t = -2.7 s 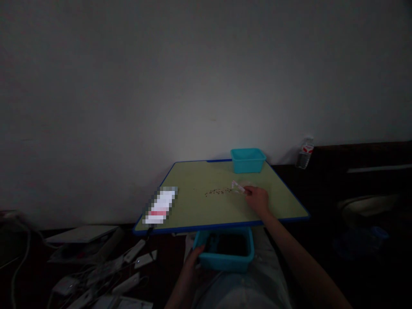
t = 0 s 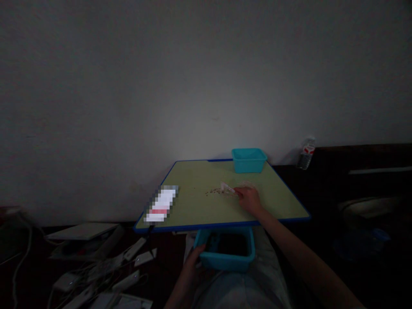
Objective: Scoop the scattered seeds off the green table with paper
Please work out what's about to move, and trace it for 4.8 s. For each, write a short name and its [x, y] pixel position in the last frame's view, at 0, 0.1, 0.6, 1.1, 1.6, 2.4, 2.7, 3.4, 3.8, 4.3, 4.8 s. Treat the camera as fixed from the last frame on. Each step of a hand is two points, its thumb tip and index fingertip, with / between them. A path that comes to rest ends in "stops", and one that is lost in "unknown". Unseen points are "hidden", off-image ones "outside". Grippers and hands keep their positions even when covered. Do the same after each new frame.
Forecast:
folded white paper: [227, 188] [227, 188] [222, 190] [221, 194] [222, 200] [216, 204] [232, 197] [243, 183] [231, 178] [230, 182] [229, 182]
right hand: [240, 194]/[233, 190] [239, 194]/[233, 190] [236, 194]/[228, 190] [235, 197]/[227, 193] [237, 202]/[228, 199] [230, 217]/[222, 209] [246, 211]/[238, 202] [251, 191]/[247, 187] [239, 183]/[236, 181] [238, 187]/[235, 184] [237, 188]/[233, 184]

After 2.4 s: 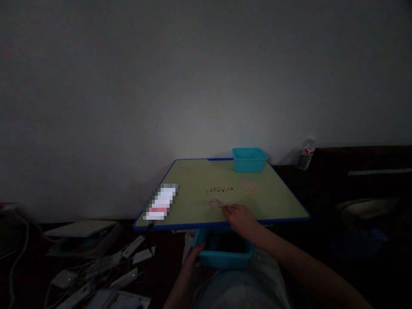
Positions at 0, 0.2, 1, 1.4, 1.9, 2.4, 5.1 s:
folded white paper: [216, 203] [232, 196] [243, 183] [231, 178] [230, 181] [229, 181] [226, 184]
right hand: [229, 216]/[222, 208] [245, 211]/[237, 201] [251, 190]/[246, 187] [239, 182]/[235, 180] [238, 186]/[235, 183] [237, 187]/[233, 184] [236, 189]/[232, 186]

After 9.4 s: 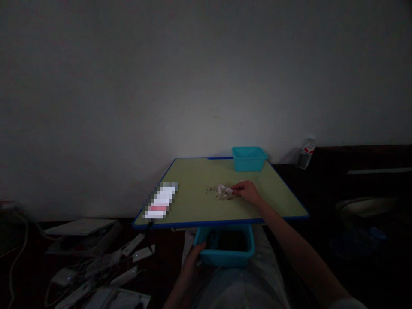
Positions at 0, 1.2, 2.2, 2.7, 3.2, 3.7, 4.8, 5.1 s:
folded white paper: [224, 190] [228, 190] [233, 189] [231, 189] [231, 189] [226, 190] [227, 189] [229, 187]
right hand: [234, 192]/[230, 190] [245, 192]/[235, 189] [247, 191]/[238, 188] [246, 191]/[238, 188] [245, 191]/[238, 189] stops

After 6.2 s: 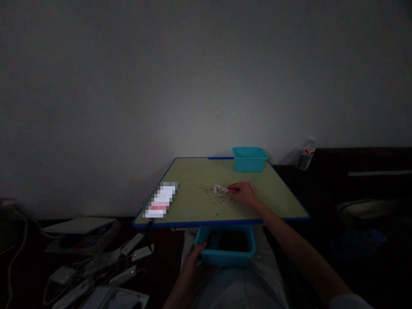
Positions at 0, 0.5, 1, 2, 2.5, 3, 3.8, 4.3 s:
folded white paper: [220, 189] [221, 189] [225, 191] [233, 209] [235, 192] [223, 204] [221, 208] [226, 196]
right hand: [232, 191]/[226, 189] [232, 191]/[227, 190] [236, 194]/[231, 192] [248, 212]/[240, 210] [246, 199]/[241, 196] [235, 209]/[230, 206] [234, 213]/[228, 211] [237, 202]/[232, 200]

